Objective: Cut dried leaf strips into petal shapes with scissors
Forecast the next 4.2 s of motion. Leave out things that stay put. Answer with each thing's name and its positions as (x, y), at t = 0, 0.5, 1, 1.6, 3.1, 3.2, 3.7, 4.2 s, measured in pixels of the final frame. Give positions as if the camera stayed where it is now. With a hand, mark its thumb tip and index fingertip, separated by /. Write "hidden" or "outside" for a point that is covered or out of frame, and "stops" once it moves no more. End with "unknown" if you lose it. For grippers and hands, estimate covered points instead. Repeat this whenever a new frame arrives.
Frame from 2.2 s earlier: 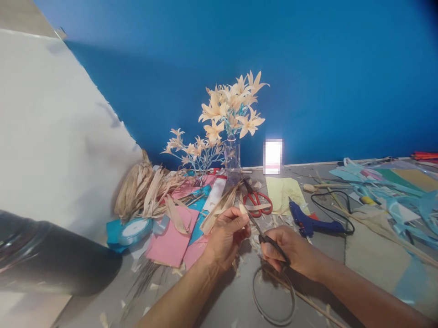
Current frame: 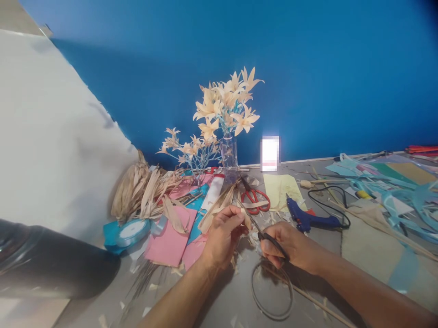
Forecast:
black-handled scissors: (261, 234) (264, 228) (267, 234) (267, 238) (267, 238) (268, 238) (269, 219) (280, 212)
small dried leaf petal piece: (246, 219) (246, 216) (245, 215) (243, 217) (240, 215) (240, 215) (247, 216) (263, 229)
left hand: (246, 214)/(242, 220) (245, 214)/(242, 218) (245, 213)/(235, 207) (244, 216)/(235, 205) (240, 212)/(231, 202) (240, 213)/(231, 202) (244, 213)/(235, 205) (261, 225)/(256, 223)
right hand: (259, 244)/(277, 265) (260, 237)/(274, 256) (270, 245)/(282, 265) (270, 249)/(283, 268) (268, 254)/(289, 268) (268, 256)/(288, 268) (263, 241)/(271, 242) (267, 232)/(267, 224)

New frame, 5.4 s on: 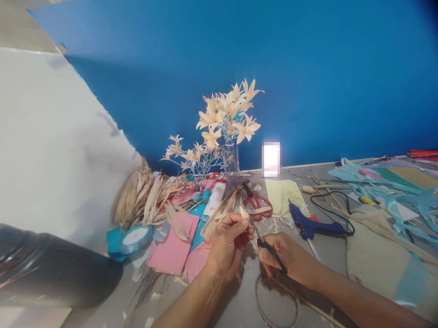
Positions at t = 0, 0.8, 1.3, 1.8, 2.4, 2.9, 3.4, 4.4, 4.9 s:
black-handled scissors: (260, 241) (261, 242) (261, 242) (261, 244) (268, 229) (282, 223) (285, 221) (288, 213) (288, 215)
small dried leaf petal piece: (244, 214) (243, 213) (243, 215) (243, 217) (247, 219) (268, 233) (269, 238) (271, 238) (271, 241)
left hand: (249, 221)/(242, 225) (248, 221)/(240, 224) (247, 222)/(240, 224) (246, 224)/(241, 227) (251, 225)/(244, 227) (269, 239)/(260, 236) (270, 238)/(263, 242) (270, 241)/(266, 246) (272, 247)/(265, 250)
right hand: (257, 254)/(271, 274) (257, 254)/(276, 276) (259, 257)/(277, 277) (258, 258)/(278, 279) (257, 242)/(268, 253) (267, 239)/(267, 229) (269, 238)/(270, 229) (279, 234)/(274, 230) (284, 233)/(280, 235)

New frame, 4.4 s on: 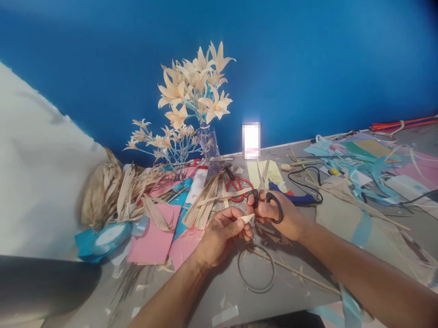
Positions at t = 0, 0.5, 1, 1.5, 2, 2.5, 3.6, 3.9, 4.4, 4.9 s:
black-handled scissors: (263, 192) (263, 194) (267, 189) (263, 195) (267, 195) (261, 203) (247, 225) (248, 224) (246, 212) (258, 202)
small dried leaf petal piece: (248, 218) (248, 221) (242, 217) (248, 222) (244, 209) (238, 216) (227, 210) (228, 212) (229, 210) (241, 219)
left hand: (246, 221)/(244, 226) (248, 227)/(242, 230) (242, 222)/(240, 226) (247, 226)/(243, 230) (245, 221)/(241, 215) (237, 218)/(234, 220) (231, 215)/(228, 219) (229, 217)/(229, 220) (232, 211)/(229, 216) (236, 211)/(238, 218)
right hand: (253, 213)/(250, 210) (258, 213)/(256, 214) (256, 210)/(253, 206) (254, 213)/(254, 211) (249, 210)/(253, 203) (243, 223)/(246, 213) (243, 244)/(264, 249) (243, 242)/(269, 248) (241, 227)/(253, 235) (246, 225)/(250, 216)

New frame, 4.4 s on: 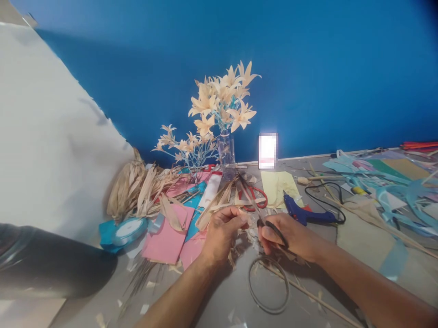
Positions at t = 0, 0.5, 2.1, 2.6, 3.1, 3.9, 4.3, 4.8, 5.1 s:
black-handled scissors: (261, 221) (275, 212) (306, 178) (305, 177) (289, 187) (267, 204) (264, 212) (276, 217) (285, 208)
small dried leaf petal piece: (245, 217) (257, 227) hidden hidden hidden hidden hidden hidden hidden
long dried leaf strip: (249, 202) (249, 202) (247, 202) (252, 207) (256, 210) stops
left hand: (248, 218)/(245, 223) (253, 219)/(253, 226) (254, 171)/(251, 171) (249, 192)/(245, 194) (249, 212)/(249, 211) (243, 230)/(247, 233) (252, 231)/(250, 236) (266, 243)/(254, 242) (242, 234)/(237, 239)
right hand: (257, 236)/(267, 247) (262, 234)/(265, 226) (290, 184)/(291, 184) (290, 184)/(292, 186) (276, 195)/(278, 196) (266, 215)/(266, 214) (262, 227)/(262, 221) (268, 241)/(266, 231) (276, 235)/(277, 228)

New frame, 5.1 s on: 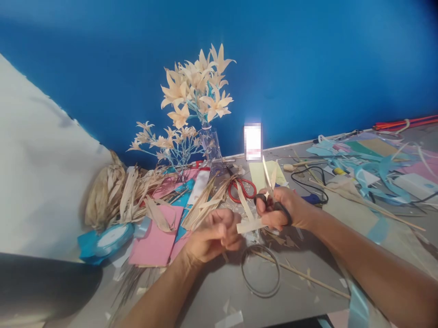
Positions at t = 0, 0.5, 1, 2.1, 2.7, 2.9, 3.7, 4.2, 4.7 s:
black-handled scissors: (270, 196) (264, 204) (264, 202) (265, 199) (259, 195) (247, 216) (248, 218) (249, 207) (259, 202)
short dried leaf strip: (250, 225) (250, 229) (246, 224) (245, 222) (220, 186) (225, 189) (226, 193) (229, 206) (249, 224)
left hand: (227, 227)/(224, 232) (253, 229)/(242, 234) (251, 228)/(242, 233) (236, 216)/(231, 228) (215, 196)/(215, 200) (218, 199)/(220, 203) (222, 201)/(223, 208) (231, 207)/(228, 213) (248, 223)/(244, 229)
right hand: (263, 224)/(264, 216) (254, 230)/(258, 224) (255, 225)/(261, 221) (255, 223)/(260, 215) (251, 206)/(258, 214) (245, 236)/(254, 238) (243, 236)/(255, 241) (241, 225)/(252, 228) (248, 226)/(251, 219)

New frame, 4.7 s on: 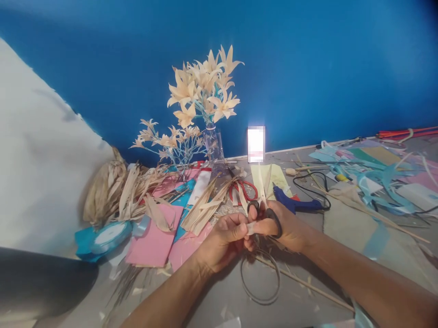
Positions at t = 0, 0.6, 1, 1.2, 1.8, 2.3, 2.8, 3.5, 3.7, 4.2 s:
black-handled scissors: (262, 206) (270, 202) (262, 207) (257, 211) (245, 224) (246, 225) (246, 226) (246, 225) (247, 220) (252, 233)
short dried leaf strip: (251, 228) (248, 217) (242, 214) (237, 212) (227, 204) (227, 205) (227, 205) (226, 204) (225, 202) (227, 210)
left hand: (250, 227)/(245, 232) (237, 215)/(244, 221) (247, 218)/(243, 220) (242, 215)/(239, 220) (233, 209)/(226, 209) (234, 210)/(227, 212) (233, 210)/(227, 211) (233, 209)/(227, 213) (229, 206)/(225, 213) (227, 210)/(222, 213)
right hand: (251, 230)/(253, 222) (252, 220)/(257, 211) (242, 222)/(251, 214) (239, 224)/(249, 222) (245, 233)/(252, 253) (242, 239)/(258, 255) (242, 239)/(258, 254) (240, 235)/(262, 254) (244, 229)/(259, 249) (259, 240)/(270, 257)

